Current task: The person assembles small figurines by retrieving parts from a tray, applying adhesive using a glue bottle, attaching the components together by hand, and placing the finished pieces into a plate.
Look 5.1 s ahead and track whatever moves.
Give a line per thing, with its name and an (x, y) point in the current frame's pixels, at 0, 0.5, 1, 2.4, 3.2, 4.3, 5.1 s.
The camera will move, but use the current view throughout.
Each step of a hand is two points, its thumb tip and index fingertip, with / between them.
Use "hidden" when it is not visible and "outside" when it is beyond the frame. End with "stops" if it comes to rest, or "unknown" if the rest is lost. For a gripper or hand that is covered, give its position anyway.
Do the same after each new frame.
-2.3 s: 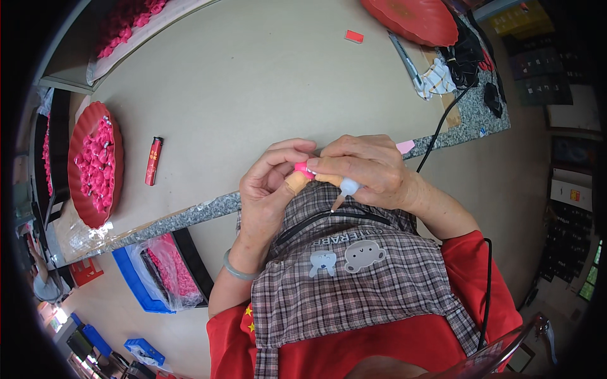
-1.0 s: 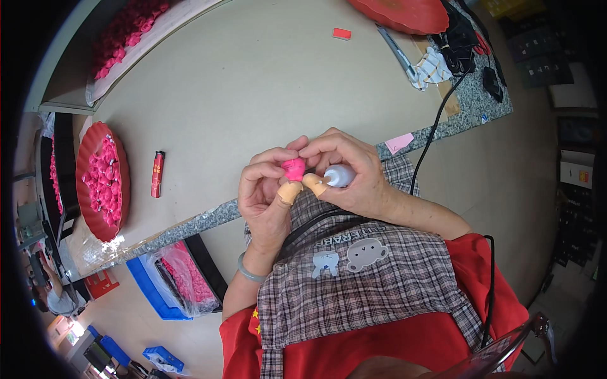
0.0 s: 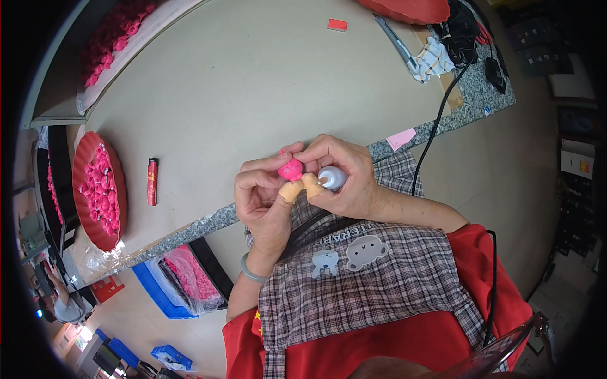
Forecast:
translucent glue bottle: (332, 178) (332, 178) (331, 177) (333, 178) (332, 172) (329, 177) (440, 63)
pink figurine: (290, 170) (290, 170) (290, 170) (290, 171) (290, 167) (285, 170) (262, 161)
left hand: (300, 185)/(274, 179) (301, 184)/(273, 181) (301, 185)/(272, 181) (301, 184)/(279, 177) (300, 181)/(264, 176) (291, 181)/(271, 164) (252, 179)/(251, 143)
right hand: (302, 182)/(309, 163) (303, 182)/(308, 163) (303, 182)/(305, 161) (304, 185)/(305, 162) (306, 183)/(305, 159) (301, 184)/(303, 162) (433, 65)/(435, 55)

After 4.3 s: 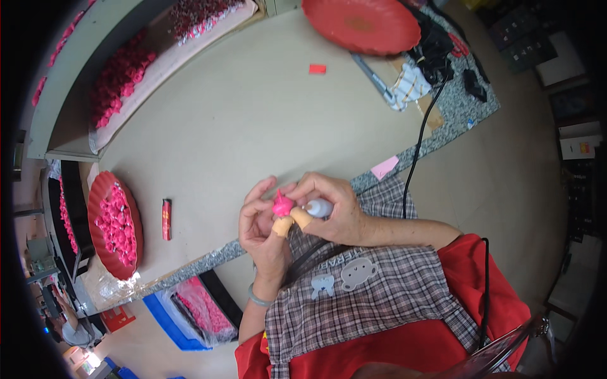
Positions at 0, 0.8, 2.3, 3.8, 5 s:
translucent glue bottle: (320, 208) (416, 88) (321, 216) (322, 180) (312, 191)
pink figurine: (282, 206) (261, 199) hidden (302, 199) (286, 197)
white checked cloth: (410, 85) (401, 92) (291, 186) (298, 183) (287, 185)
left hand: (287, 215)/(270, 201) (254, 214)/(252, 183) (288, 205)/(283, 182) (306, 203)/(294, 185) (288, 204)/(279, 186)
right hand: (296, 217)/(297, 198) (409, 92)/(410, 81) (302, 208)/(296, 198) (312, 192)/(316, 184) (297, 199)/(303, 189)

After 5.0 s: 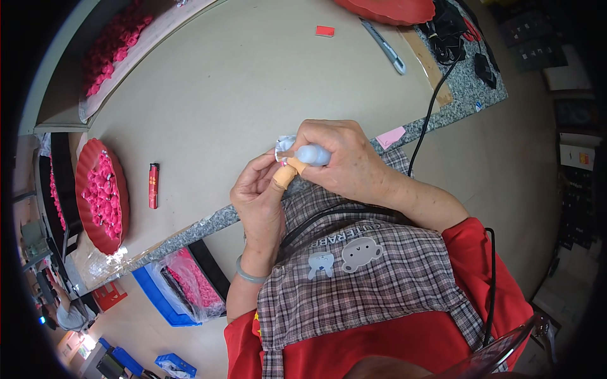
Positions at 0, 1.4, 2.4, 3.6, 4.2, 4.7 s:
translucent glue bottle: (313, 155) (416, 110) (327, 160) (338, 167) (340, 139) (305, 106)
pink figurine: (284, 162) (269, 152) (283, 156) (266, 161) (238, 152) hidden
white checked cloth: (285, 147) (427, 66) stops
left hand: (286, 170)/(277, 150) (263, 174)/(258, 136) (291, 176)/(273, 147) (254, 184)/(261, 141) (235, 172)/(227, 138) (102, 201)/(84, 189)
right hand: (297, 163)/(304, 152) (390, 101)/(385, 80) (304, 170)/(294, 147) (306, 172)/(299, 157) (312, 145)/(303, 137) (281, 115)/(272, 108)

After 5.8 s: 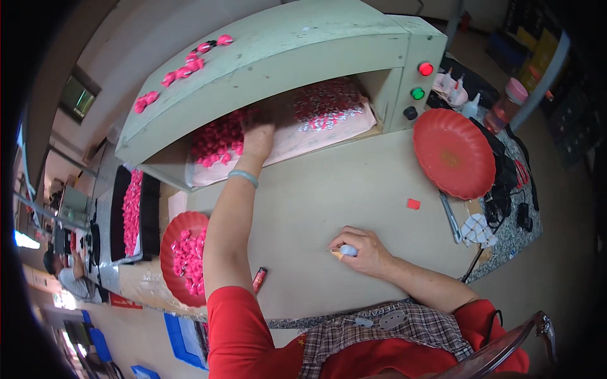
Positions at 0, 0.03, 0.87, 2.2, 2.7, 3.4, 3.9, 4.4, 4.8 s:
translucent glue bottle: (348, 250) (349, 251) (351, 234) (341, 249) (341, 256) (339, 238) (348, 235) (367, 238) (367, 264)
pink figurine part: hidden hidden hidden hidden hidden hidden (274, 346) (314, 279) (316, 284)
left hand: (268, 129)/(271, 118) (269, 130)/(272, 119) (303, 328)/(305, 328) (301, 307)/(301, 306) (297, 302)/(297, 301) (276, 288)/(274, 285) (268, 342)/(269, 338) (312, 287)/(315, 262) (311, 295)/(314, 268)
right hand: (336, 254)/(334, 248) (337, 255)/(334, 249) (344, 238)/(339, 235) (332, 252)/(332, 246) (337, 260)/(332, 252) (327, 243)/(328, 238) (334, 241)/(332, 228) (364, 249)/(358, 233) (361, 270)/(356, 250)

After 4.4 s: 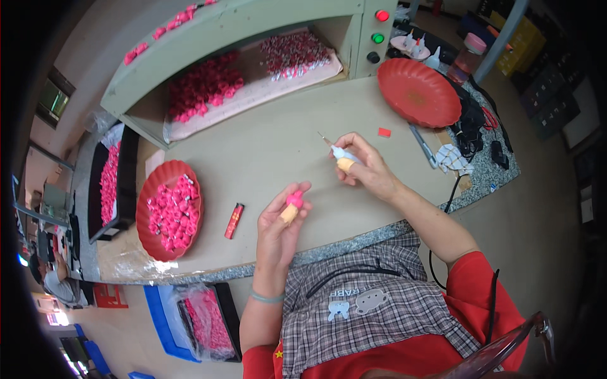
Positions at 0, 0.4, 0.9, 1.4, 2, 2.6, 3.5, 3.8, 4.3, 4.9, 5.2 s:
translucent glue bottle: (345, 156) (348, 175) (350, 174) (353, 183) (354, 195) (355, 200) (353, 201) stops
pink figurine part: (295, 199) (297, 208) (302, 215) (303, 214) (306, 215) (306, 219) stops
left hand: (293, 206)/(294, 184) (293, 218)/(293, 193) (305, 220)/(302, 200) (296, 219)/(301, 201) (302, 223)/(301, 204) (302, 225)/(303, 208) (303, 227)/(303, 208) (303, 226)/(304, 209) (301, 225)/(305, 209) (300, 224)/(305, 209) (297, 221)/(308, 213)
right hand: (343, 167)/(335, 152) (343, 181)/(335, 164) (344, 180)/(342, 158) (352, 181)/(347, 160) (353, 203)/(352, 168) (348, 214)/(350, 173) (347, 215)/(348, 177) (346, 213)/(348, 176) stops

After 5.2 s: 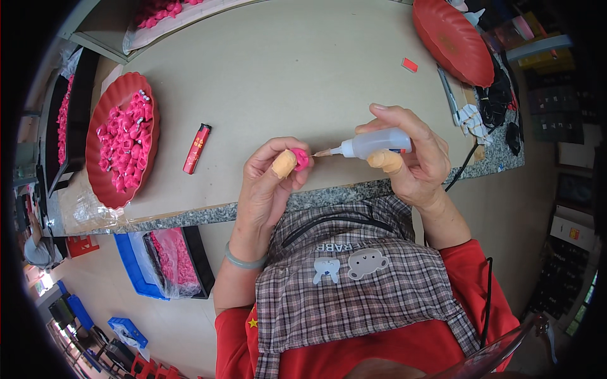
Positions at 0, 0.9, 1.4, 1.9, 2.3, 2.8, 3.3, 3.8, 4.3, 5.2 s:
translucent glue bottle: (377, 144) (375, 145) (375, 146) (375, 156) (374, 160) (373, 160) (372, 160) (371, 153) (371, 154) (367, 156)
left hand: (286, 157)/(301, 146) (287, 154)/(305, 152) (290, 158)/(302, 147) (295, 164)/(299, 138) (303, 172)/(296, 146) (303, 174)/(288, 154) (304, 174)/(286, 155) (303, 172)/(291, 148) (303, 170)/(290, 144) (300, 168)/(295, 143)
right hand: (364, 157)/(376, 105) (362, 161)/(372, 107) (361, 163)/(372, 109) (361, 177)/(372, 121) (358, 183)/(372, 128) unknown

